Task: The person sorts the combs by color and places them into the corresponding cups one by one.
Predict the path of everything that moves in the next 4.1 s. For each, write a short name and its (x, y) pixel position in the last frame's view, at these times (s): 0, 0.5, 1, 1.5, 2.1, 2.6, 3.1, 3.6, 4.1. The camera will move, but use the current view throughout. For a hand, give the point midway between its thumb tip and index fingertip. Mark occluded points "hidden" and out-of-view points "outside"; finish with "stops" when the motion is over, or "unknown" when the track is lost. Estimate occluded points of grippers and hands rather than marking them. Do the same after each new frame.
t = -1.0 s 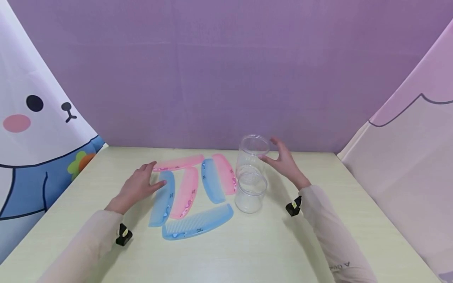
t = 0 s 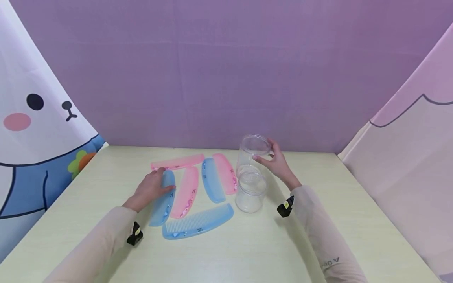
blue comb: (163, 199) (164, 199) (164, 199) (164, 199) (163, 195) (163, 186) (165, 174) (172, 161) (185, 145)
left hand: (167, 178) (168, 178) (169, 178) (170, 178) (164, 171) (158, 159) (159, 148) (165, 136) (178, 125)

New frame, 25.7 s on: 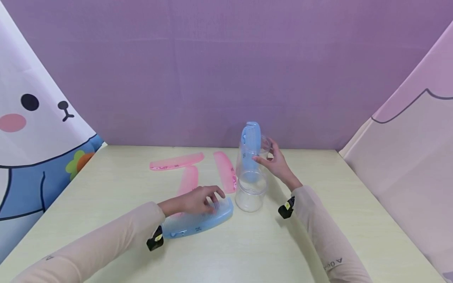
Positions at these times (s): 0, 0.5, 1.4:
blue comb: (198, 222) (197, 214) (203, 175)
left hand: (219, 206) (216, 197) (213, 156)

